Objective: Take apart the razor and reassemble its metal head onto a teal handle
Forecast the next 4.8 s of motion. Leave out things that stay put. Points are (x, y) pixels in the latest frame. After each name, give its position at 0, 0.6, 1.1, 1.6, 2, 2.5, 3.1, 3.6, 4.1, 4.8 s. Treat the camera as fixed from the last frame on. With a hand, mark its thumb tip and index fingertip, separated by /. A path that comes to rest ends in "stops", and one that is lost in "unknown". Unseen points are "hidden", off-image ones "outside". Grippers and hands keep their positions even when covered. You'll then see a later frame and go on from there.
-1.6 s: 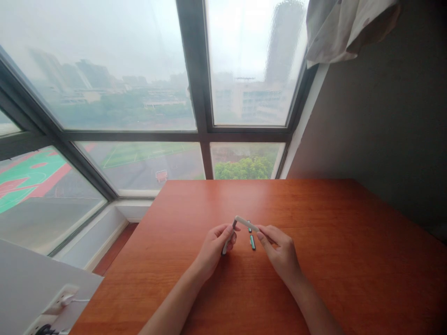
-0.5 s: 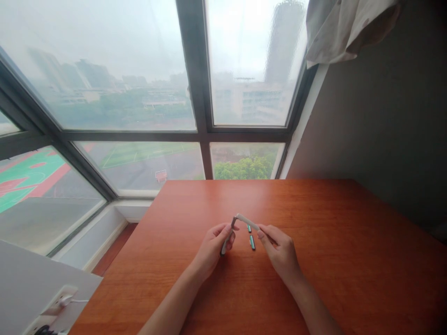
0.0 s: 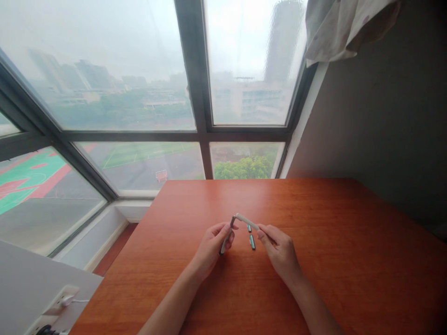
metal razor handle: (227, 237) (227, 238) (228, 238) (227, 237) (226, 237) (226, 236) (228, 230) stops

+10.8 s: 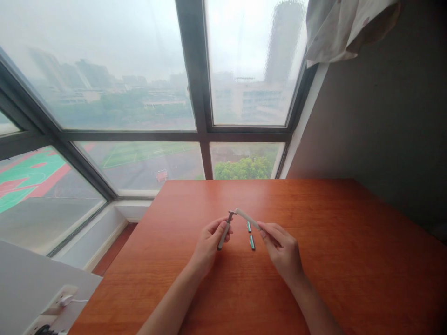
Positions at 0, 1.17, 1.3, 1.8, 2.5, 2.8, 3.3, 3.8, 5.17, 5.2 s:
metal razor handle: (225, 232) (228, 232) (228, 232) (228, 232) (228, 232) (227, 231) (228, 229) (229, 230) (240, 232) (240, 232)
white toothbrush: (261, 229) (307, 239) (309, 239) (308, 240) (303, 238) (304, 245) stops
teal-striped razor cartridge: (251, 242) (251, 242) (251, 242) (251, 242) (251, 242) (251, 242) (251, 242) (251, 242) (252, 224) (252, 225)
left hand: (228, 223)/(233, 220) (231, 225)/(234, 222) (231, 225)/(233, 222) (230, 225)/(233, 221) (231, 225)/(234, 222) (231, 224)/(233, 221) (232, 226)/(233, 222) (232, 227)/(234, 222) (242, 236)/(246, 231) (242, 236)/(246, 231)
right hand: (263, 234)/(256, 226) (310, 240)/(307, 236) (310, 242)/(308, 238) (307, 241)/(306, 238) (303, 236)/(302, 228) (262, 240)/(255, 234) (257, 249)/(249, 241) (257, 248)/(255, 246) (258, 229)/(251, 221) (258, 229)/(250, 221)

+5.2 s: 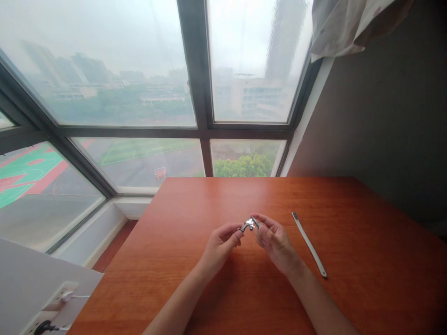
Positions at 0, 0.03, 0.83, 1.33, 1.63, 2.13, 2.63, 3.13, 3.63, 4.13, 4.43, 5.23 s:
left hand: (244, 234)/(248, 228) (245, 234)/(248, 229) (244, 234)/(248, 229) (245, 236)/(251, 234) (244, 235)/(251, 232) (244, 235)/(250, 232) (243, 234)/(248, 231) (244, 235)/(248, 233) (245, 236)/(249, 233) (245, 237)/(249, 237) (244, 237)/(248, 239) (245, 238)/(248, 242)
right hand: (261, 227)/(253, 219) (260, 227)/(252, 219) (256, 231)/(251, 220) (257, 237)/(253, 222) stops

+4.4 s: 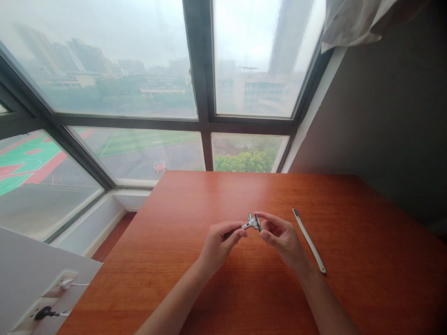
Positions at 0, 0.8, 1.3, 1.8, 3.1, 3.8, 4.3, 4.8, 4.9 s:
teal-striped razor cartridge: (258, 222) (258, 224) (258, 224) (257, 224) (256, 222) (257, 223) (251, 218) (241, 210) (240, 209)
left hand: (245, 231)/(248, 233) (245, 233)/(248, 237) (246, 234)/(248, 238) (245, 232)/(248, 237) (245, 231)/(248, 236) (244, 231)/(247, 233) (242, 227)/(243, 228) (243, 226)/(245, 218) (243, 226)/(246, 217)
right hand: (260, 232)/(254, 216) (260, 233)/(254, 216) (260, 235)/(253, 217) (259, 234)/(253, 217) (258, 231)/(253, 218) (259, 231)/(255, 218) (260, 226)/(254, 217) (250, 228)/(247, 228) (249, 228)/(246, 229)

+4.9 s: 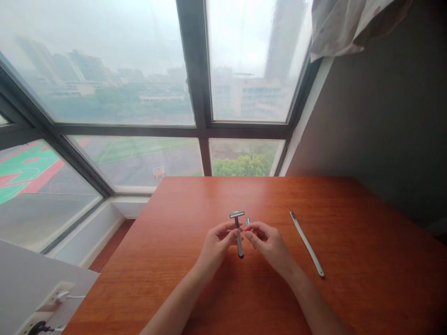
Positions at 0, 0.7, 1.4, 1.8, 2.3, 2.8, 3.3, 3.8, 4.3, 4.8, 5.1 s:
metal razor handle: (238, 236) (243, 241) (253, 234) (288, 239) (300, 245) (298, 240) (295, 232) stops
teal-striped razor cartridge: (237, 214) (239, 219) (249, 210) (290, 215) (289, 220) stops
teal-striped razor cartridge: (248, 221) (248, 221) (248, 221) (248, 221) (248, 221) (248, 221) (248, 221) (248, 221) (248, 221) (249, 226) (266, 239)
left hand: (240, 231)/(243, 222) (244, 235)/(248, 226) (244, 236)/(246, 232) (244, 237)/(246, 233) stops
right hand: (246, 233)/(244, 234) (243, 238)/(236, 238) (254, 231)/(249, 230) (289, 234)/(288, 237) (299, 239)/(305, 246) (297, 235)/(302, 243) (297, 233)/(300, 239) (297, 234)/(300, 239) (266, 237)/(262, 224) (254, 232)/(252, 231) (270, 245)/(266, 236)

